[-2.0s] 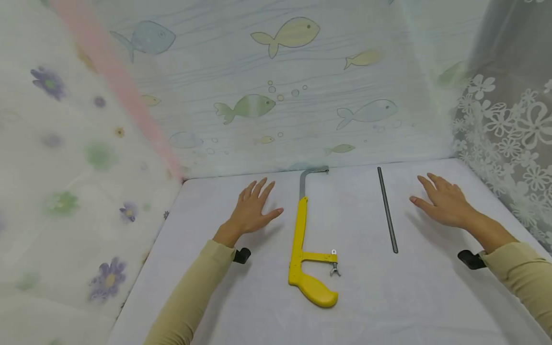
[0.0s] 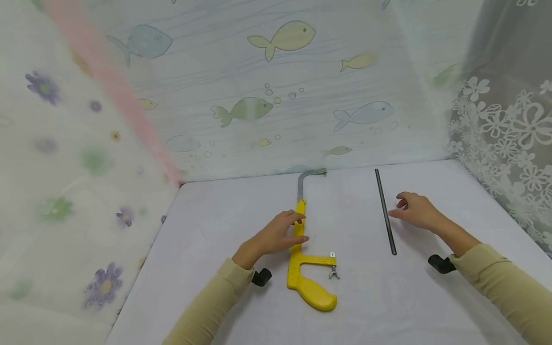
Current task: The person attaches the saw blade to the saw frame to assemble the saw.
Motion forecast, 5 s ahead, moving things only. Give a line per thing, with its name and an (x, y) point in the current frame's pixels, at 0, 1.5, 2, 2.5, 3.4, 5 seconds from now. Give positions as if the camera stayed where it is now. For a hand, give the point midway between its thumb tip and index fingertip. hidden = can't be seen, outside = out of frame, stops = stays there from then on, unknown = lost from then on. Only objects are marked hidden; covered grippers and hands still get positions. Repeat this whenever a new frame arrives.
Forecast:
thin metal saw blade: (386, 212) (384, 212) (384, 211) (383, 211) (382, 208) (357, 208)
left hand: (304, 229) (323, 264) stops
right hand: (390, 205) (387, 213) (386, 212) (383, 213) (380, 211) (354, 211)

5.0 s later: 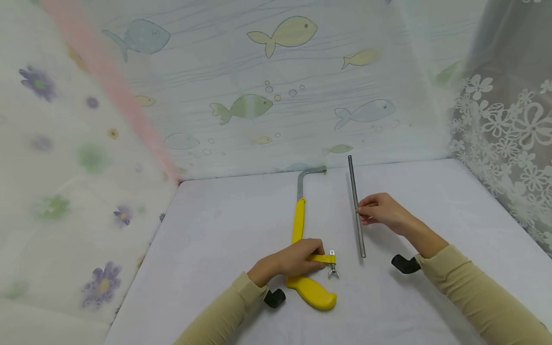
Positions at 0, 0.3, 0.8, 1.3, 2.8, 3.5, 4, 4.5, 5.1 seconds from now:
thin metal saw blade: (356, 206) (353, 207) (346, 204) (339, 204) (332, 205) (329, 208) stops
right hand: (354, 210) (350, 211) (344, 209) (336, 209) (330, 209) (328, 211) stops

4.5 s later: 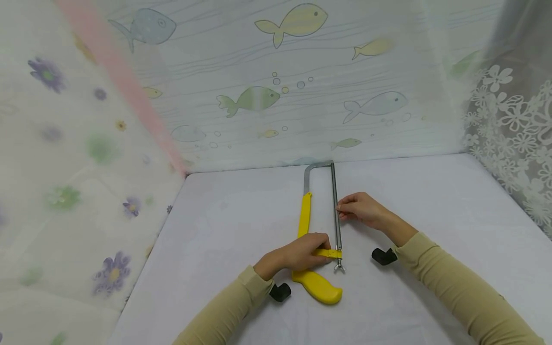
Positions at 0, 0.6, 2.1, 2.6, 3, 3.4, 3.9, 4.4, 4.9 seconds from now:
right hand: (334, 208) (333, 209) (333, 208) (333, 208) (333, 208) (334, 211) (336, 213) (341, 228) (346, 257)

